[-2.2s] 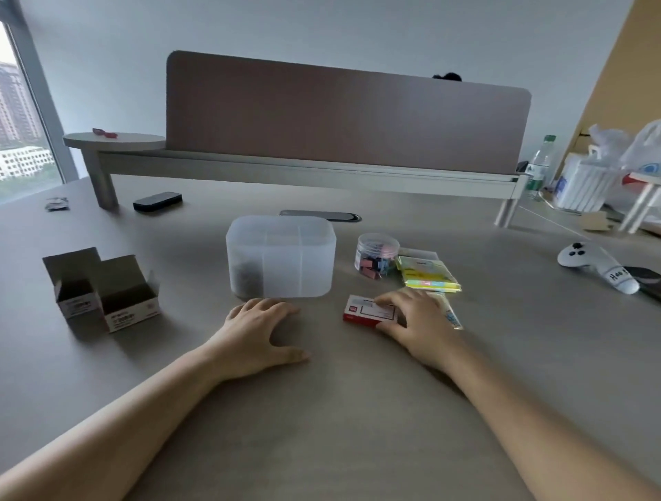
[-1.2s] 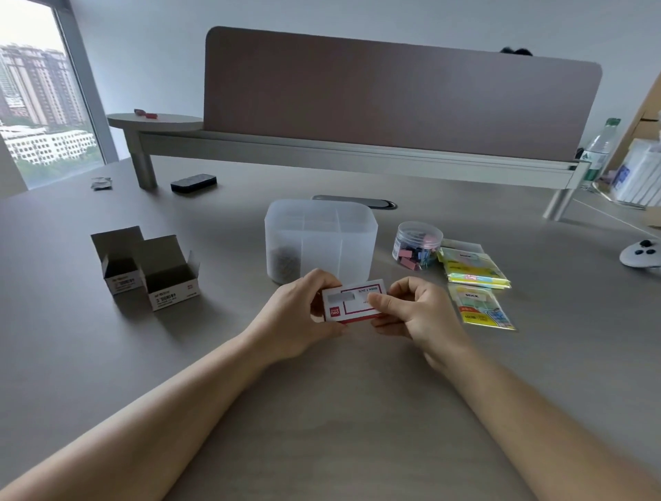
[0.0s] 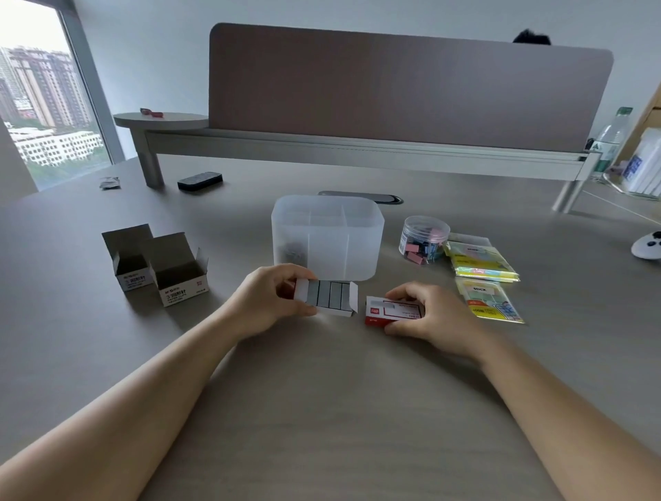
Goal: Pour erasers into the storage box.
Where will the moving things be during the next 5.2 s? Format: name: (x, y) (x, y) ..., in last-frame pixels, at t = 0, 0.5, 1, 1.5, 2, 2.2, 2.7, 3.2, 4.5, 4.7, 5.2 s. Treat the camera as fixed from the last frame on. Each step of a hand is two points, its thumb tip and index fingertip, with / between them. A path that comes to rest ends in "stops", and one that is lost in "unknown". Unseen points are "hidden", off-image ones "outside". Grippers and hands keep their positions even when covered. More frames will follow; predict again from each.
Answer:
grey cardboard inner tray: (326, 296) (328, 262) (322, 197) (321, 208) (320, 209) (320, 209) (322, 208) (322, 205) (329, 204) (333, 203) (327, 204)
bunch of metal staple strips: (329, 295) (333, 263) (326, 197) (324, 211) (324, 213) (324, 213) (324, 212) (323, 209) (331, 209) (334, 208) (325, 211)
left hand: (316, 312)/(321, 278) (316, 281)/(324, 247) (319, 196)/(320, 174) (315, 208)/(322, 186) (317, 210)/(328, 185) (317, 209)/(328, 182) (316, 209)/(331, 176) (315, 194)/(334, 169) (327, 206)/(339, 168) (326, 183)/(341, 161) (303, 179)/(330, 166)
right hand: (379, 324)/(378, 289) (340, 260)/(342, 258) (331, 198)/(335, 194) (329, 221)/(332, 208) (338, 216)/(333, 210) (344, 215)/(332, 213) (338, 211)/(331, 204) (336, 208)/(338, 199) (357, 207)/(344, 204) (358, 207)/(346, 203) (343, 206)/(333, 197)

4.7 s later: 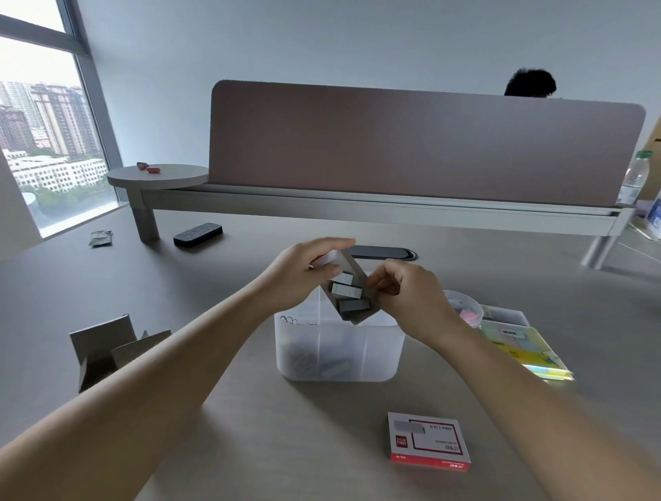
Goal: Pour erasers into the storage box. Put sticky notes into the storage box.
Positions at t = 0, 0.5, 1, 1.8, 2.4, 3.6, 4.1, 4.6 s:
red and white staple box sleeve: (428, 441) (428, 441) (428, 441) (428, 441) (428, 441) (159, 363) (168, 355) (168, 355)
grey cardboard inner tray: (347, 287) (340, 289) (342, 285) (335, 284) (279, 346) (104, 367) (95, 377) (83, 390)
bunch of metal staple strips: (348, 292) (338, 296) (336, 347) (336, 356) stops
small yellow-topped sticky note packet: hidden (541, 388) (541, 388) (541, 388) (541, 388) (541, 388) (541, 388) (502, 384)
left hand: (338, 265)/(356, 237) (311, 258)/(343, 243) (315, 262)/(349, 242) (322, 293)/(334, 243) (268, 357)/(255, 328) (101, 377)/(73, 361) (130, 423)/(118, 356) (428, 479)/(409, 405)
right hand: (376, 292)/(362, 288) (359, 293)/(348, 282) (368, 291)/(351, 272) (369, 281)/(340, 262) (343, 327)/(340, 307) (165, 382)/(157, 346) (201, 427)/(206, 372) (498, 431)/(499, 391)

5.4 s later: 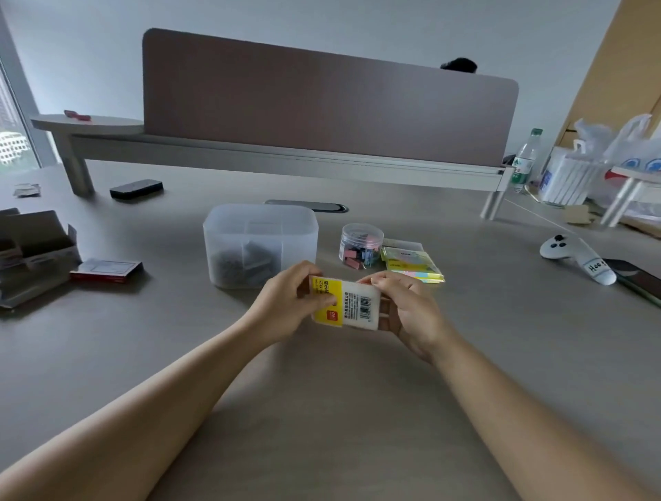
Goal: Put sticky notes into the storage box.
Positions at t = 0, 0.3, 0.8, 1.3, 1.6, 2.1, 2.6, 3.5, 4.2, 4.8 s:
small yellow-topped sticky note packet: (346, 304) (327, 295) (288, 298) (293, 297) (293, 293) (285, 287) (285, 288) (248, 279) (244, 278) (236, 278)
printed card of sticky tabs: hidden hidden hidden hidden hidden hidden hidden (327, 199) (303, 208) (293, 232)
left hand: (333, 297)/(327, 285) (313, 283)/(305, 279) (272, 281)/(265, 279) (281, 282)/(268, 276) (278, 283)/(267, 276) (264, 275)/(258, 269) (265, 278)/(260, 271) (233, 266)/(229, 260) (232, 265)/(226, 258) (226, 266)/(219, 257)
right hand: (367, 278)/(355, 288) (345, 271)/(340, 269) (307, 277)/(302, 278) (295, 282)/(316, 277) (307, 279)/(322, 287) (325, 272)/(329, 270) (298, 282)/(296, 281) (348, 194)/(344, 182) (306, 187)/(301, 182) (295, 226)/(293, 215)

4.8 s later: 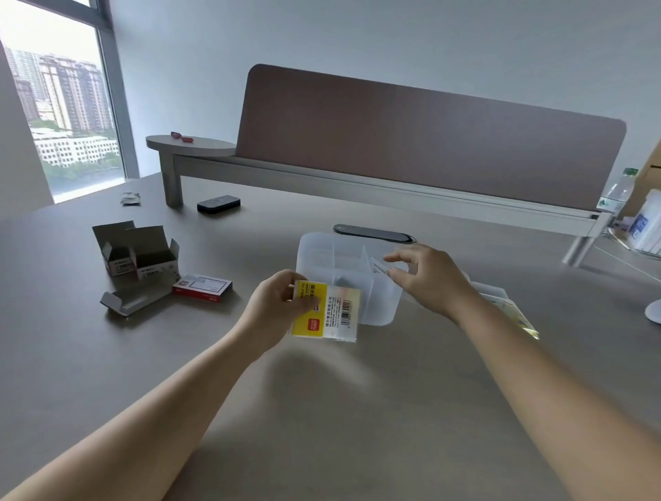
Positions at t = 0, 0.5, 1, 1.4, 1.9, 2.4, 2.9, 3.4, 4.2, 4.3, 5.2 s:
small yellow-topped sticky note packet: (325, 312) (225, 338) (170, 313) stops
large yellow-topped sticky note packet: (513, 316) (513, 316) (513, 316) (513, 316) (499, 316) (486, 325) (429, 342) (423, 339) (400, 360) (400, 359) (393, 344)
left hand: (316, 299)/(314, 290) (202, 337)/(202, 330) (204, 355)/(181, 294) (364, 399)/(351, 335) (414, 397)/(395, 337) (434, 347)/(417, 299) (400, 312)/(389, 322) (389, 333)/(401, 318) (383, 319)/(381, 308) (382, 316)/(382, 310) (370, 299)/(370, 293)
right hand: (387, 265)/(382, 252) (305, 368)/(306, 333) (304, 370)/(308, 328) (440, 351)/(448, 323) (501, 325)/(489, 300) (510, 311)/(496, 292) (432, 321)/(440, 312) (440, 324)/(443, 315) (409, 324)/(406, 323) (412, 323)/(411, 324) (409, 325)/(432, 313)

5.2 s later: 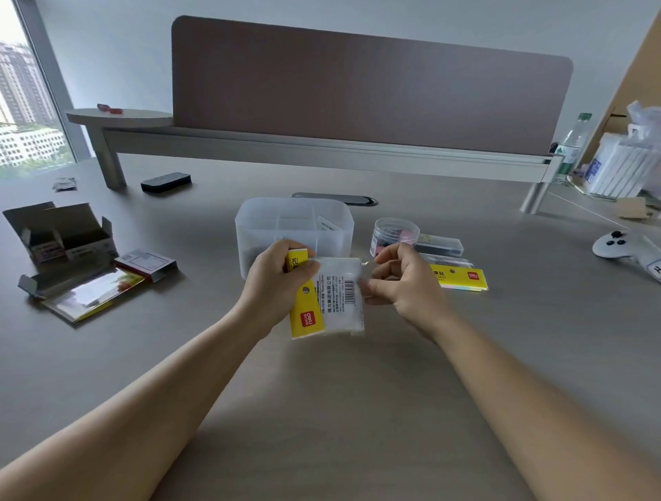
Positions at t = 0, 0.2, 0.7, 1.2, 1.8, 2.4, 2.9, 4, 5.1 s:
large yellow-topped sticky note packet: (326, 295) (324, 291) (316, 284) (275, 235) (256, 163) (236, 171) (234, 175) (250, 167) (249, 167)
narrow green sticky note pad: hidden hidden hidden hidden hidden (309, 145) (300, 192) (300, 214) (300, 214)
left hand: (313, 257)/(313, 251) (309, 254)/(310, 250) (297, 251)/(301, 244) (256, 200)/(255, 191) (244, 145)/(238, 147) (226, 149)/(220, 150) (220, 152)/(217, 155) (240, 145)/(232, 148) (233, 142)/(232, 146)
right hand: (355, 279)/(374, 264) (358, 280)/(384, 260) (365, 264)/(358, 266) (294, 207)/(295, 210) (274, 142)/(281, 146) (323, 133)/(321, 134) (303, 169)/(304, 176) (277, 166)/(274, 162) (273, 170)/(276, 178)

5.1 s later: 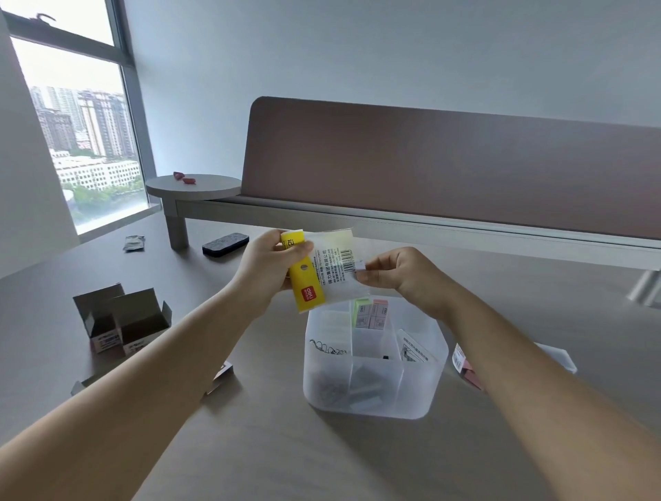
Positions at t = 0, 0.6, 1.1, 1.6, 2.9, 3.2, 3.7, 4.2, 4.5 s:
large yellow-topped sticky note packet: (323, 269) (291, 268) (296, 275) (266, 327) (190, 442) stops
narrow blue sticky note pad: (356, 267) (388, 283) (371, 309) hidden (365, 323) stops
large yellow-topped sticky note packet: (572, 418) (572, 418) (572, 418) (572, 418) (572, 418) (572, 418) (544, 447) (440, 443) (423, 454)
left hand: (307, 238)/(305, 239) (278, 240)/(277, 241) (285, 246)/(284, 249) (261, 290)/(251, 287) outside/(256, 384) outside/(407, 423) outside/(420, 454) (417, 414)/(466, 475) (417, 441)/(433, 453)
right hand: (351, 273)/(350, 277) (402, 266)/(398, 269) (364, 296)/(361, 290) (359, 321)/(355, 296) outside/(446, 443) (557, 456)/(578, 403) (562, 463)/(543, 433) (458, 478)/(434, 441) (427, 497)/(414, 454)

